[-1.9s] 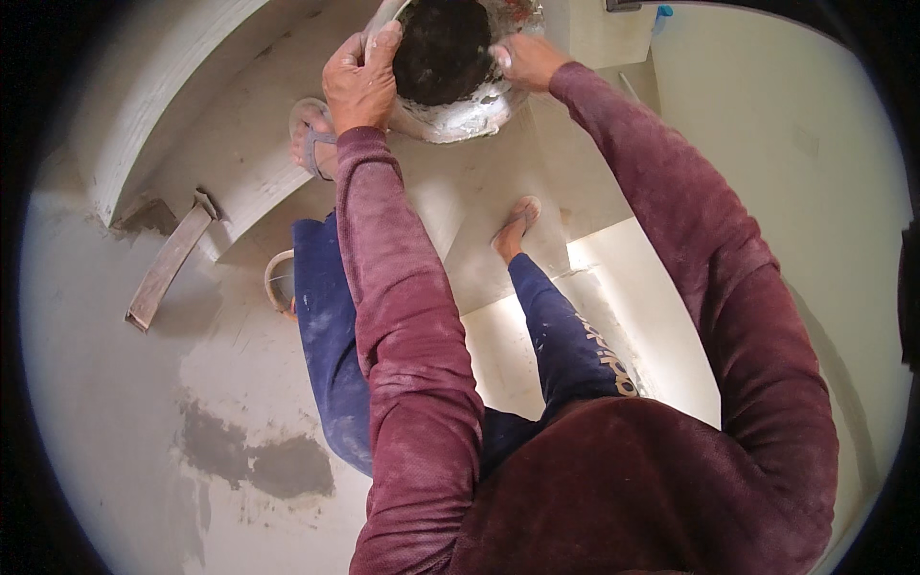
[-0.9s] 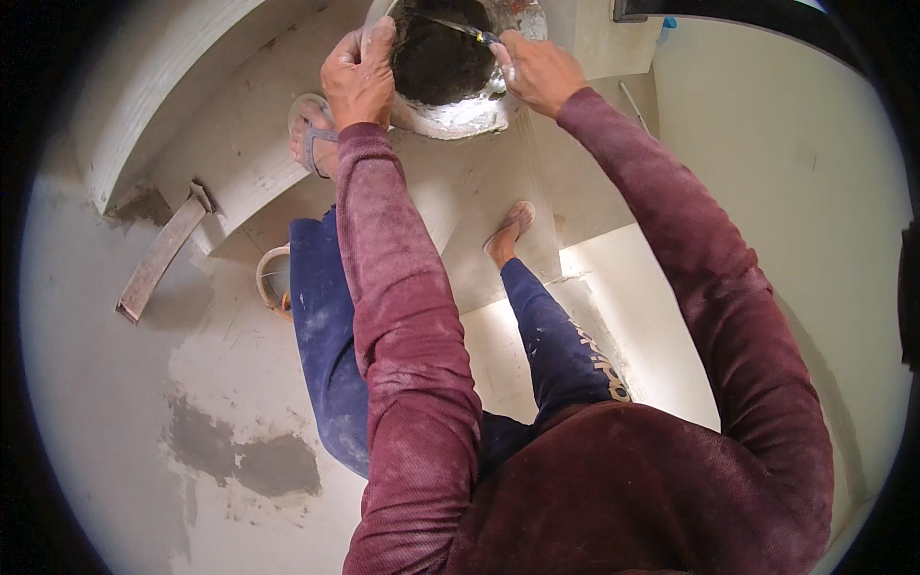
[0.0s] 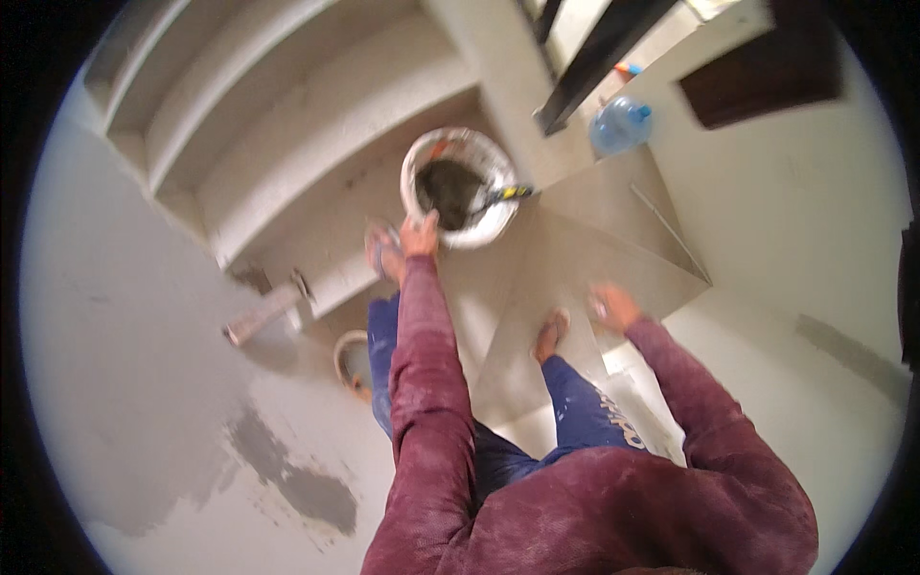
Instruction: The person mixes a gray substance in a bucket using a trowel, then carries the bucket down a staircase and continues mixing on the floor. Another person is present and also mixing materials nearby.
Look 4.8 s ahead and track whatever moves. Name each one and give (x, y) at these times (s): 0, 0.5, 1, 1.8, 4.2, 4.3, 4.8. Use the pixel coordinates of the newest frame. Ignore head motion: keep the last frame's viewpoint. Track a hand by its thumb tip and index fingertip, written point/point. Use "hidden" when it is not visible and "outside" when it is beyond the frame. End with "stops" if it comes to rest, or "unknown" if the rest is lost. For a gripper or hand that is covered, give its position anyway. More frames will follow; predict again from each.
small white-stained mortar bucket: (460, 187) (304, 253) (472, 438) (523, 263) (570, 27) (572, 24) (517, 61)
left hand: (435, 212)/(421, 213) (293, 302)/(288, 300) (453, 427)/(447, 425) (506, 332)/(512, 334) (584, 61)/(571, 62) (584, 52)/(566, 52) (485, 83)/(475, 88)
right hand: (594, 308)/(591, 288) (648, 382)/(641, 390) (740, 327)/(728, 336) (775, 320)/(769, 337) unknown

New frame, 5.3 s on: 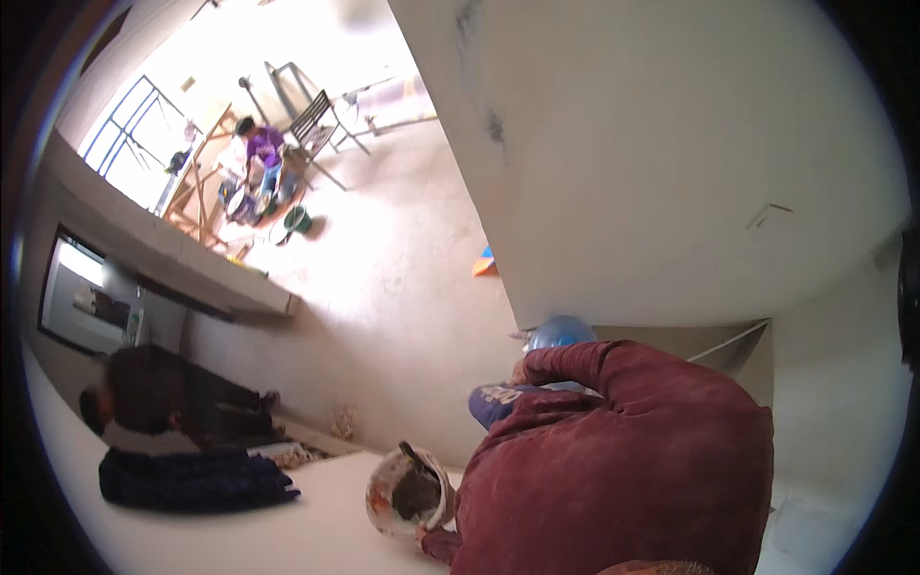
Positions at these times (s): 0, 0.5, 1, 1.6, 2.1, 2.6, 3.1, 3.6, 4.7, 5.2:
small white-stained mortar bucket: (410, 493) (390, 462) (366, 433) (293, 348) (297, 309) (315, 302) (275, 266) (228, 256) (191, 250) (198, 229)
left hand: (418, 512)/(414, 513) (391, 467)/(391, 468) (357, 436)/(362, 440) (290, 356)/(296, 362) (289, 312)/(296, 320) (311, 299)/(319, 306) (272, 275)/(278, 282) (222, 263)/(223, 271) (184, 257)/(184, 261) (189, 236)/(190, 237)
right hand: (509, 389)/(516, 383) (523, 355)/(527, 354) (448, 281)/(452, 287) (431, 267)/(433, 269) (371, 190)/(373, 193) (379, 210)/(382, 212) (327, 185)/(328, 188) (309, 211)/(313, 212) (250, 224)/(253, 225) (228, 222)/(230, 224)

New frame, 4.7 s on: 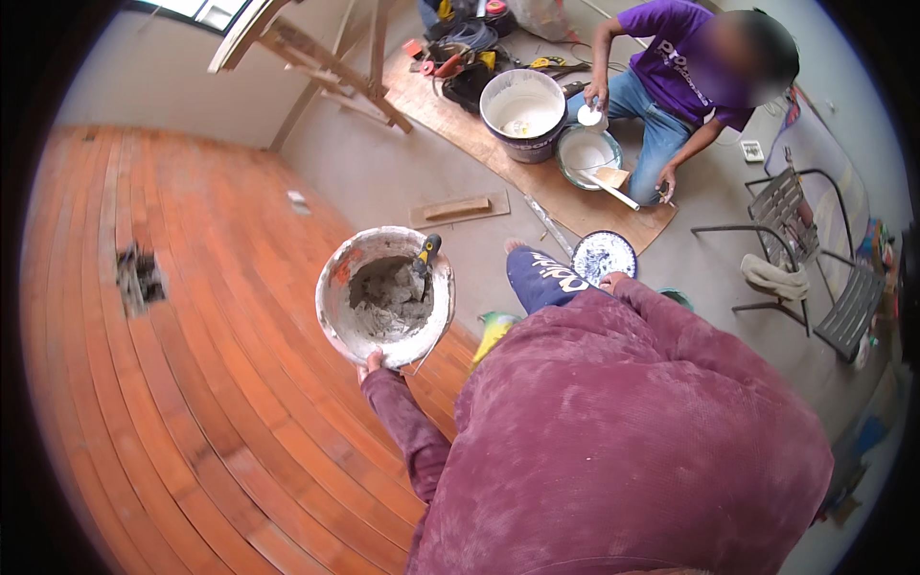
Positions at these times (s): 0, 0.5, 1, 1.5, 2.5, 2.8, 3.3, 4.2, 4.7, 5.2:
small white-stained mortar bucket: (384, 296) (396, 184) (488, 147) (511, 186) (462, 203) (459, 205) (492, 208) (515, 212) (523, 212) (526, 213)
trowel with black and yellow handle: (423, 263) (423, 263) (423, 263) (423, 263) (423, 263) (423, 263) (423, 263) (423, 263) (423, 263) (499, 204)
left hand: (375, 351)/(365, 344) (361, 211)/(359, 204) (443, 131)/(445, 134) (480, 157)/(479, 164) (444, 187)/(440, 188) (444, 193)/(442, 184) (467, 194)/(471, 190) (484, 192)/(493, 189) (499, 189)/(498, 186) (542, 190)/(546, 189)
right hand: (598, 287)/(597, 286) (531, 232)/(530, 233) (441, 156)/(447, 151) (426, 153)/(440, 143) (332, 187)/(329, 193) (330, 179)/(326, 186) (347, 167)/(345, 171) (435, 199)/(442, 196) (504, 214)/(513, 214) (494, 231)/(512, 230)

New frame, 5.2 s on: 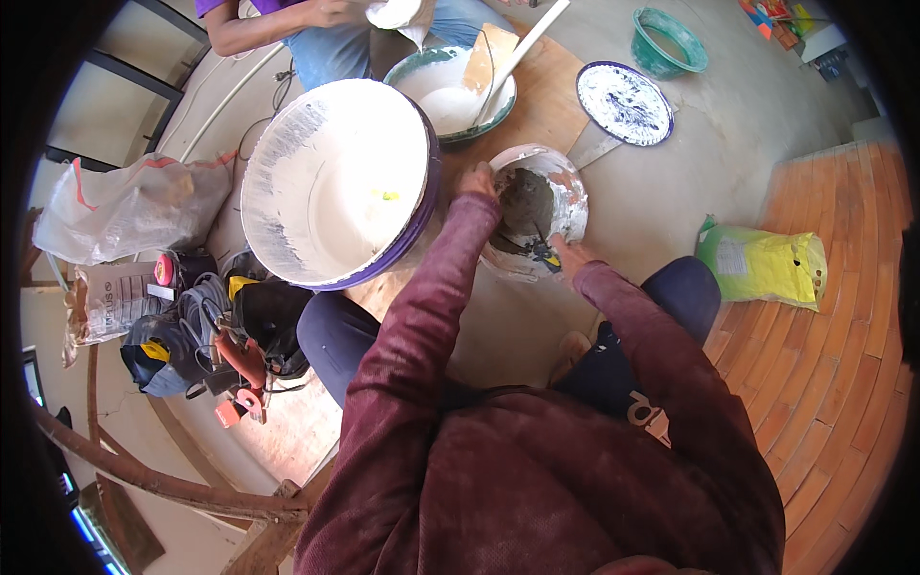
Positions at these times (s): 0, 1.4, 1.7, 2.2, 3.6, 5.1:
small white-stained mortar bucket: (532, 211) (508, 206) stops
trowel with black and yellow handle: (545, 252) (534, 212) (532, 212) (530, 212) stops
cut plastic bottle scoop with yellow tab: (385, 216) (383, 220) (383, 218) (388, 211) (357, 234) (309, 166)
left hand: (492, 177)/(488, 171) (384, 201)/(387, 191) (388, 195)/(384, 194) (387, 179)/(379, 177) (365, 217)/(366, 210) (296, 177)/(275, 174)
right hand: (560, 274)/(557, 240) (553, 243)/(543, 230) (549, 242)/(539, 229) (545, 242)/(534, 230) (539, 247)/(530, 238) (531, 243)/(522, 234)

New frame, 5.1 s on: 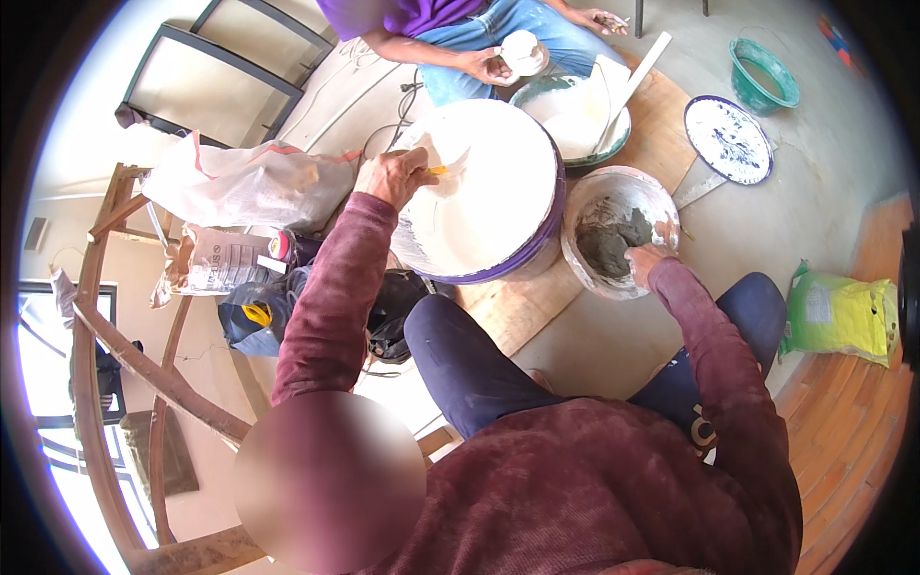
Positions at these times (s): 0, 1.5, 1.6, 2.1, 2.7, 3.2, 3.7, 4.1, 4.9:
trowel with black and yellow handle: (635, 239) (644, 237) (644, 236) (665, 232) (667, 229) (676, 232) (666, 226) (667, 231) (672, 255)
cut plastic bottle scoop with yellow tab: (447, 170) (573, 110) (615, 137) (618, 215) (622, 237) (621, 229) (617, 221) (610, 220) (603, 216)
left hand: (433, 177)/(414, 172) (523, 131)/(520, 116) (577, 148)/(575, 130) (612, 225)/(603, 217) (598, 213)/(592, 227) (583, 226)/(586, 233) (589, 230)/(591, 230) (585, 230)/(587, 230) (580, 229)/(583, 226)
right hand: (638, 269)/(632, 260) (657, 277)/(645, 262) (655, 276)/(647, 263) (662, 268)/(664, 263) (680, 260)/(669, 237) (683, 252)/(678, 247) (672, 256)/(669, 248) (668, 263)/(669, 253) (699, 226)/(705, 214)

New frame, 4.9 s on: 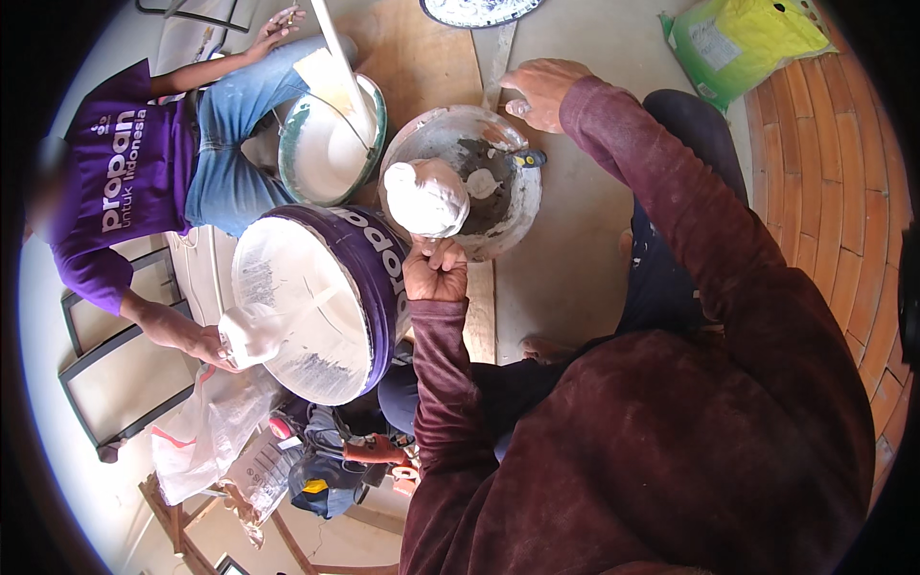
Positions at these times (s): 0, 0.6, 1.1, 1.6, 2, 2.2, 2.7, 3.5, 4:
right hand: (518, 107)/(514, 88) (520, 105)/(513, 88) (520, 114)/(515, 98) (517, 120)/(514, 105) (518, 125)/(510, 105) (518, 127)/(508, 107) (515, 130)/(511, 114) (515, 132)/(512, 119) (516, 134)/(511, 122)

